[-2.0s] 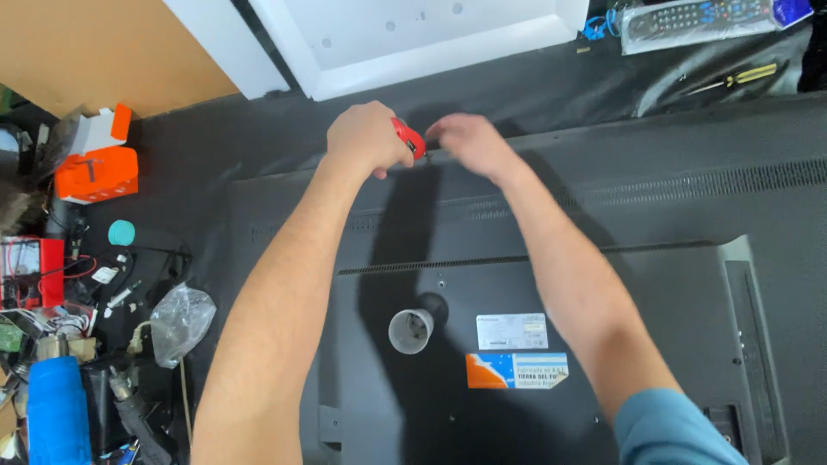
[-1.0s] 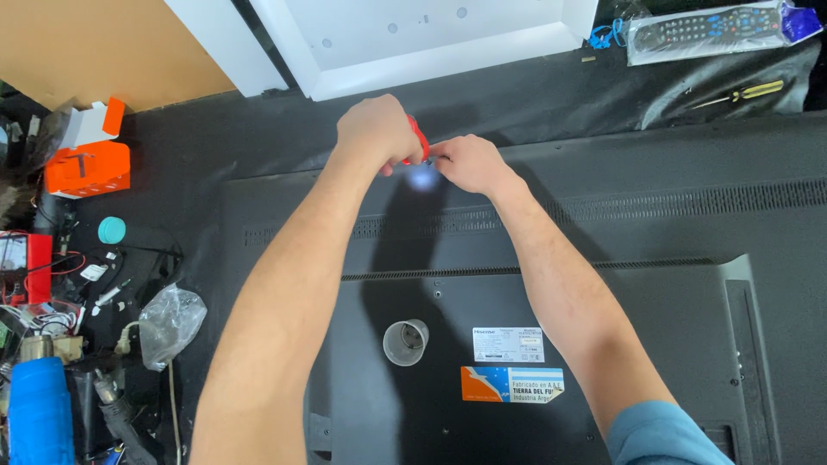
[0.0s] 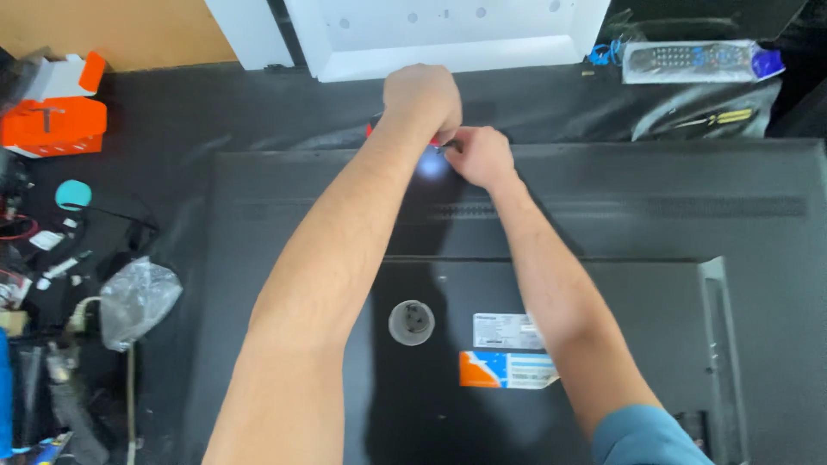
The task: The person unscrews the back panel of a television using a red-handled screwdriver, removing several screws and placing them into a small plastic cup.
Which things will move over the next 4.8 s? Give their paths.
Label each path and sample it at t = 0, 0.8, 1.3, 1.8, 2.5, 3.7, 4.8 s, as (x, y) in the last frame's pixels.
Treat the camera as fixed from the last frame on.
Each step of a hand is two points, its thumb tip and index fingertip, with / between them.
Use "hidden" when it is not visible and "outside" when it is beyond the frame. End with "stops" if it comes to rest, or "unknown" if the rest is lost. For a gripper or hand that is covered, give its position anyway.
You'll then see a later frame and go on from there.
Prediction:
red cordless screwdriver: (416, 129) (435, 125) (444, 116) (516, 98) (596, 115) (565, 118) (567, 117)
left hand: (433, 136)/(435, 126) (434, 139)/(435, 132) (432, 129)/(433, 121) (498, 122)/(490, 119) (570, 131)/(577, 120) stops
right hand: (456, 153)/(450, 153) (455, 147)/(436, 150) (455, 152)/(437, 143) (562, 85)/(556, 74) (582, 158)/(575, 165) (580, 149)/(583, 160) (579, 149)/(579, 159)

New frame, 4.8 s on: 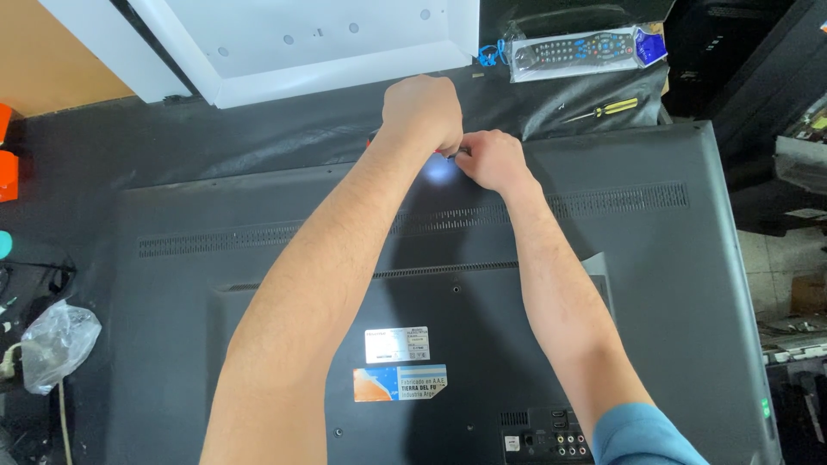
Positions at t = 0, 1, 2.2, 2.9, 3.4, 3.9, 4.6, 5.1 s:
red cordless screwdriver: (426, 133) (469, 148) (611, 111) (607, 113) (605, 114) (605, 113) (608, 108) (611, 108)
left hand: (429, 144)/(438, 135) (450, 169)/(438, 141) (590, 131)/(590, 116) (601, 132)/(583, 110) (596, 134)/(580, 116) (595, 133)/(580, 119) (605, 128)/(582, 107) (606, 131)/(581, 104)
right hand: (467, 156)/(469, 165) (596, 158)/(576, 178) (607, 138)/(569, 136) (596, 141)/(575, 145) (660, 100)/(642, 81) (674, 89)/(648, 86) (668, 90)/(641, 92) (626, 109)/(611, 101)

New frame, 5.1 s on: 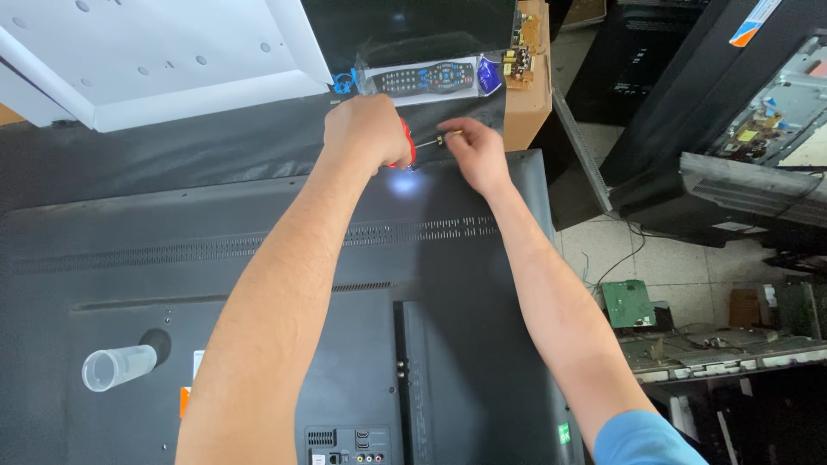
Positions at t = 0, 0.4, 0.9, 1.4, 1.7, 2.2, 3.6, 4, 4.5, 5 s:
red cordless screwdriver: (406, 142) (404, 135) (484, 119) (542, 129) (542, 130) (543, 131) (516, 134) (515, 135) (513, 139) (521, 155)
left hand: (397, 165)/(383, 137) (393, 161)/(378, 128) (472, 143)/(461, 126) (524, 156)/(520, 126) (527, 155)/(523, 123) (526, 154)/(524, 124) (530, 144)/(536, 123) (532, 144)/(537, 123) (534, 144)/(538, 117) (554, 162)/(556, 140)
right hand: (454, 138)/(442, 129) (428, 165)/(421, 140) (561, 139)/(541, 138) (528, 170)/(519, 154) (534, 173)/(524, 153) (533, 172)/(523, 154) (533, 170)/(519, 161) (533, 169)/(519, 162) (528, 171)/(541, 179) (542, 164)/(562, 190)

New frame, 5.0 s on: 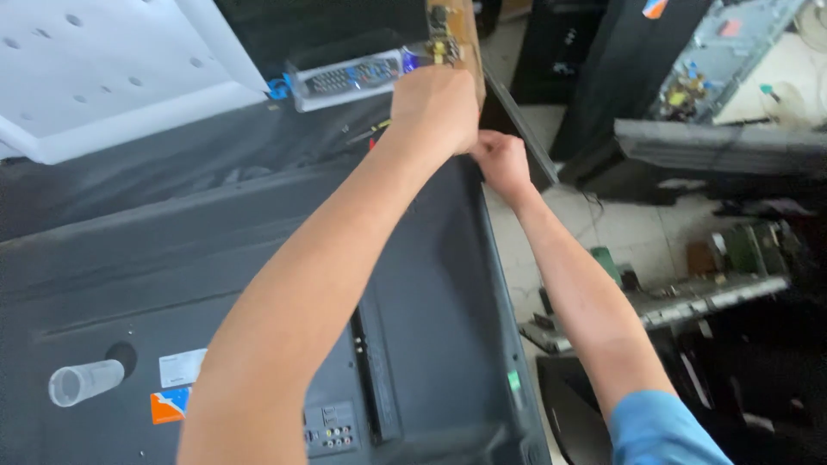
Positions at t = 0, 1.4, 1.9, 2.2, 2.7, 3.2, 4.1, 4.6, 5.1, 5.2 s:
red cordless screwdriver: (429, 128) (447, 239) (444, 244) (448, 243) (446, 244) (445, 247) (318, 391) (321, 395) (323, 405) (323, 403)
left hand: (457, 130)/(457, 111) (497, 233)/(496, 237) (496, 232)/(496, 238) (494, 236)/(496, 241) (489, 236)/(496, 246) (492, 252)/(496, 248) (305, 415)/(299, 408) (295, 410)/(297, 414) (292, 406)/(297, 429) (295, 406)/(298, 425)
right hand: (463, 138)/(484, 159) (490, 254)/(493, 241) (490, 253)/(491, 243) (486, 253)/(490, 242) (486, 253)/(491, 240) (487, 247)/(491, 258) (366, 385)/(353, 356) (366, 383)/(351, 356) (359, 365)/(357, 349) (359, 364)/(358, 348)

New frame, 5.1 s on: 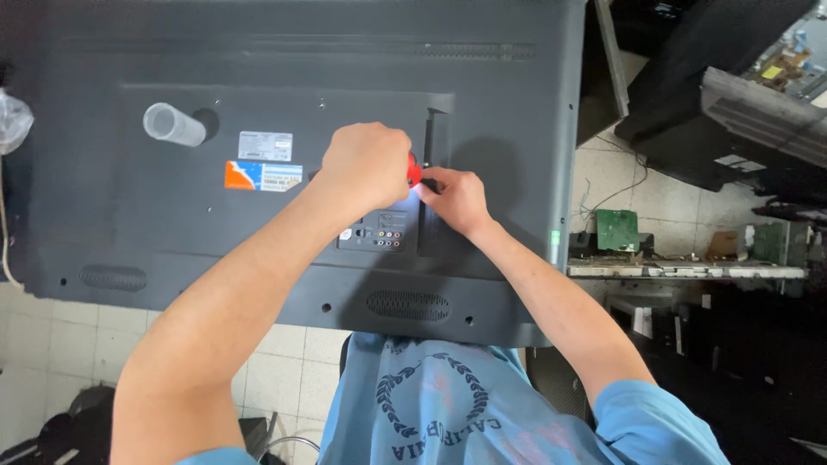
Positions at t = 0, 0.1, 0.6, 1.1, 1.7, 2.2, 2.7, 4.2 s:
red cordless screwdriver: (410, 171) (409, 170) (409, 169) (397, 181) (350, 252) (353, 251) stops
left hand: (381, 166)/(385, 180) (382, 168)/(386, 179) (386, 174)/(385, 178) (374, 192)/(372, 193) (332, 272)/(329, 270) (336, 268)/(330, 267) (337, 269)/(333, 267) (341, 264)/(337, 269)
right hand: (417, 190)/(418, 176) (418, 189)/(419, 177) (419, 187)/(419, 174) (424, 185)/(421, 178) (427, 187)/(424, 203) (387, 251)/(381, 235) (382, 245)/(378, 244) (388, 243)/(386, 243)

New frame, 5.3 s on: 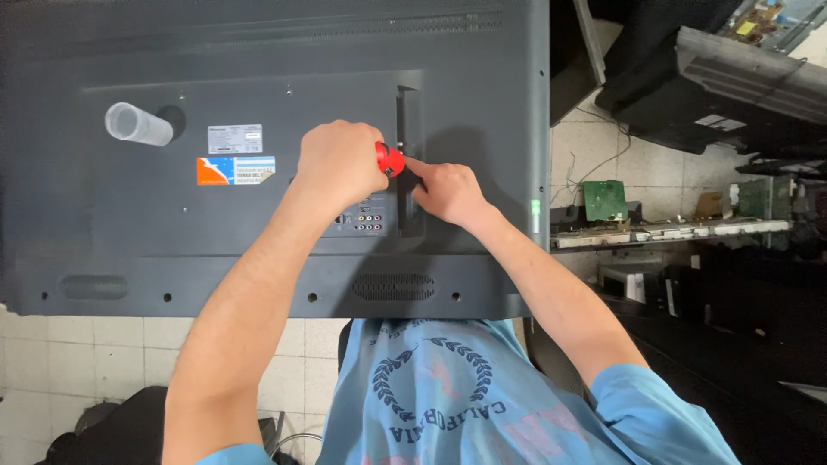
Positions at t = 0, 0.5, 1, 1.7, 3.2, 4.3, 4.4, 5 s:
red cordless screwdriver: (388, 160) (389, 160) (392, 157) (391, 158) (488, 164) (558, 181) stops
left hand: (371, 179)/(370, 168) (367, 174)/(370, 165) (369, 155)/(373, 164) (377, 144)/(370, 160) (466, 177)/(462, 169) (537, 187)/(543, 182) stops
right hand: (422, 186)/(407, 159) (419, 182)/(406, 157) (412, 176)/(415, 171) (410, 170)/(414, 173) (541, 165)/(538, 160) (546, 209)/(547, 188) stops

